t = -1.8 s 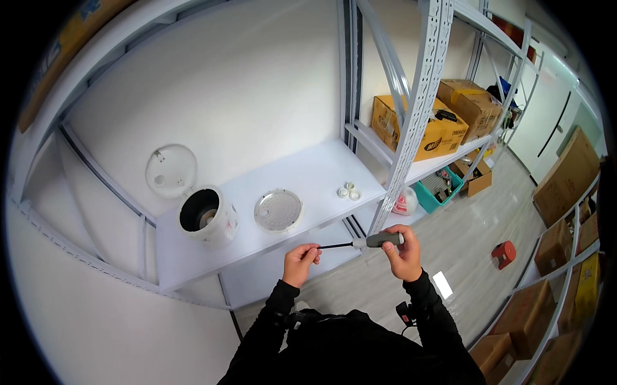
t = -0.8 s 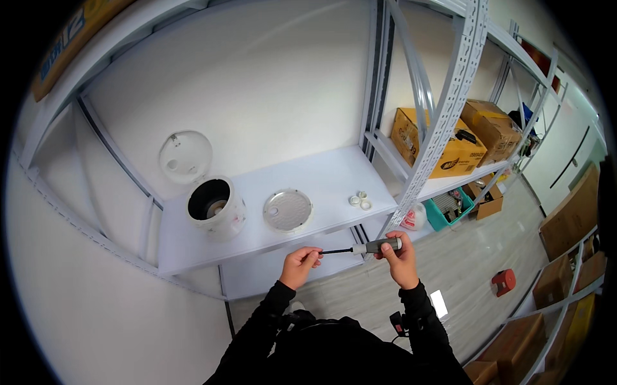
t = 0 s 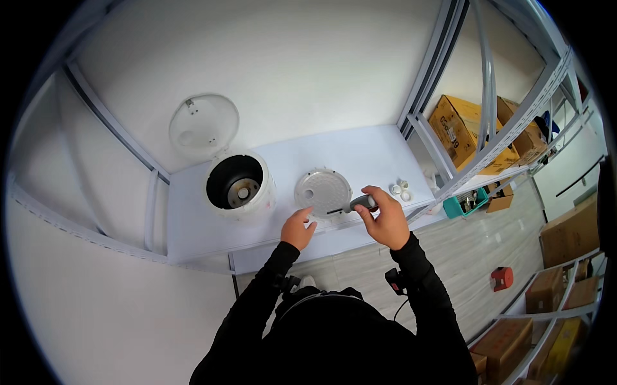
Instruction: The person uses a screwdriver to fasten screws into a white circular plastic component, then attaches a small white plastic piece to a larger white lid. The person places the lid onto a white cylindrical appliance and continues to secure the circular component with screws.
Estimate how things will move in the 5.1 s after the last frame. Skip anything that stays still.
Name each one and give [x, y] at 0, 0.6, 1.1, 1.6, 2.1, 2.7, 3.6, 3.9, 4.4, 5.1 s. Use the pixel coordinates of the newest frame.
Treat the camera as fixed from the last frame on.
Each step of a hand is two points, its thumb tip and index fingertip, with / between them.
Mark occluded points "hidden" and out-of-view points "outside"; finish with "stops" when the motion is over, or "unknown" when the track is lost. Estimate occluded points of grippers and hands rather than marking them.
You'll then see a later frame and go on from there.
gray-handled screwdriver: [352, 207] [326, 201] [327, 207] [324, 207] [321, 204] stops
right hand: [359, 207]/[365, 191] [331, 203]/[335, 186] [328, 202]/[332, 188] [318, 204]/[326, 191] [311, 198]/[327, 189] [313, 195]/[325, 186] [314, 194]/[322, 182] [312, 195]/[321, 183] [314, 198]/[320, 183] [313, 200]/[320, 184]

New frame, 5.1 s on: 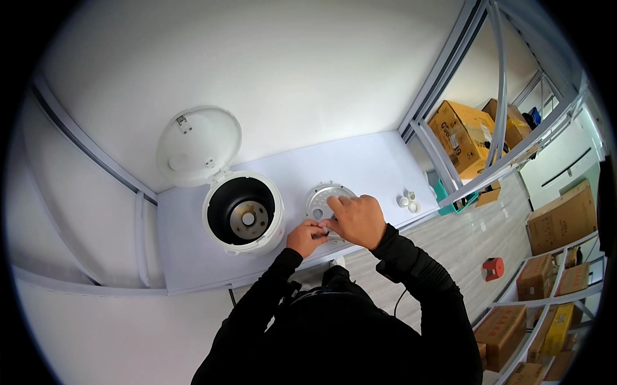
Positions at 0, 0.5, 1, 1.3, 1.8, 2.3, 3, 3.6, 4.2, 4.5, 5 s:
gray-handled screwdriver: [331, 222] [332, 222] [331, 224] [333, 223] [328, 225] [329, 226] [373, 191] [364, 199] [366, 198] [373, 202] [373, 202]
right hand: [330, 225]/[338, 208] [331, 225]/[337, 208] [330, 227]/[330, 211] [334, 225]/[333, 207] [325, 230]/[323, 210] [329, 230]/[326, 214] [379, 202]/[387, 201] [365, 218]/[366, 205] [362, 221]/[361, 211] [369, 214]/[368, 205] [409, 211]/[412, 202]

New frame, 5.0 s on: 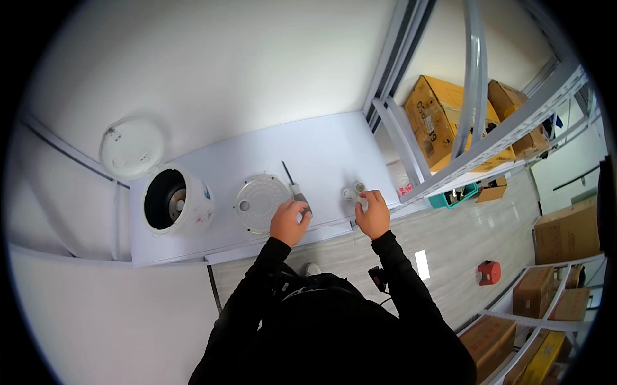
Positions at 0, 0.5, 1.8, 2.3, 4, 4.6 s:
white plastic valve cap: [348, 194] [348, 194] [320, 165] [315, 177] [291, 196] [278, 197]
white plastic valve insert: [359, 188] [359, 188] [336, 175] [336, 182] [304, 197] [291, 196]
left hand: [307, 214]/[305, 208] [338, 210]/[341, 195] [311, 165]/[322, 156] [303, 176]/[316, 165] [293, 208]/[287, 186] [282, 208]/[273, 186]
right hand: [358, 204]/[361, 194] [360, 198]/[368, 182] [327, 184]/[333, 165] [330, 195]/[336, 177] [307, 208]/[305, 190] [297, 205]/[295, 186]

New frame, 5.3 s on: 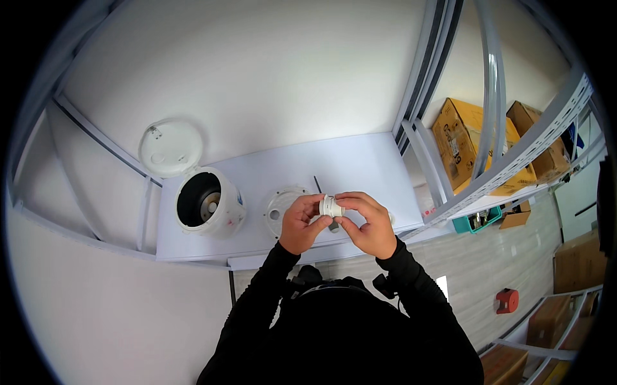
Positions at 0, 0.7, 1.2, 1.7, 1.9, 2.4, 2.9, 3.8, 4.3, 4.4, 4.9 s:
white plastic valve cap: [325, 205] [327, 208] [323, 204] [319, 205] [322, 208] [279, 218] [214, 235] [164, 240] [172, 237] [174, 238] [180, 248]
white plastic valve insert: [335, 207] [336, 209] [331, 207] [324, 208] [327, 212] [271, 225] [219, 237] [167, 242] [175, 238] [177, 239] [183, 248]
white plastic ring nut: [390, 218] [390, 218] [390, 218] [367, 214] [358, 212] [332, 208] [214, 236] [168, 229] [187, 241] [193, 241] [208, 235]
left hand: [328, 219]/[322, 196] [330, 222]/[327, 197] [324, 215]/[322, 194] [320, 210]/[319, 194] [329, 214]/[325, 197] [290, 218]/[287, 206] [207, 233]/[215, 227] [155, 237]/[165, 232] [163, 235]/[171, 228] [165, 235]/[173, 228] [175, 248]/[176, 238]
right hand: [339, 219]/[338, 203] [341, 219]/[341, 203] [334, 219]/[336, 198] [376, 225]/[386, 206] [379, 221]/[384, 209] [332, 208]/[329, 198] [230, 239]/[222, 220] [185, 228]/[187, 217] [202, 243]/[205, 230] [208, 245]/[210, 231] [224, 238]/[221, 222]

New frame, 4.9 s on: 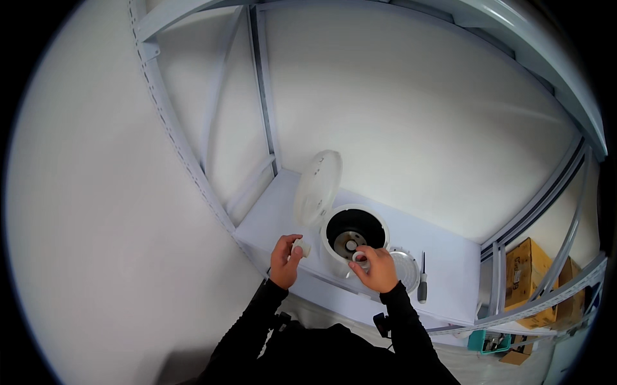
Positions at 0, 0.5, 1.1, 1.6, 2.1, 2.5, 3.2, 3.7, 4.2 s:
white plastic valve cap: [301, 248] [285, 218] [310, 205] [310, 203] [316, 210] [313, 209] [316, 208] [306, 203] hidden
white plastic valve insert: [305, 250] [289, 219] hidden hidden hidden hidden hidden hidden hidden
white plastic ring nut: [361, 259] [342, 246] [325, 232] [326, 236] [327, 237] [325, 236] [327, 233] [319, 228] [339, 213]
left hand: [298, 246]/[300, 237] [279, 214]/[285, 207] [308, 204]/[316, 198] [307, 204]/[314, 190] [309, 212]/[320, 201] [309, 217]/[318, 201] [311, 217]/[322, 199] [311, 226]/[316, 193] [311, 221]/[311, 196]
right hand: [351, 264]/[358, 251] [337, 250]/[338, 238] [306, 234]/[321, 220] [307, 235]/[322, 226] [307, 234]/[323, 226] [305, 236]/[320, 227] [308, 231]/[320, 221] [303, 227]/[313, 216] [336, 223]/[338, 198]

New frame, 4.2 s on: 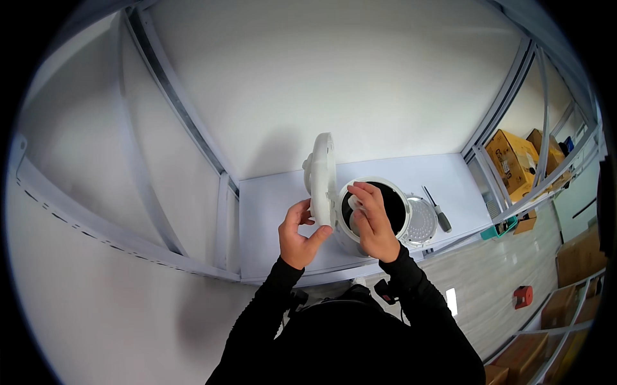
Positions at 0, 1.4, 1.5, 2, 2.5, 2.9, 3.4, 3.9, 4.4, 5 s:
white plastic ring nut: [355, 202] [332, 207] [332, 207] [332, 207] [331, 208] [333, 208] [334, 208] [333, 210] [335, 211] [329, 210]
right hand: [358, 215]/[350, 188] [328, 219]/[328, 199] [328, 220]/[328, 200] [331, 218]/[331, 208] [330, 218]/[331, 214] [328, 220]/[331, 216] [328, 221]/[331, 216] [333, 215]/[332, 209] [331, 221]/[336, 213] [327, 225]/[330, 221]

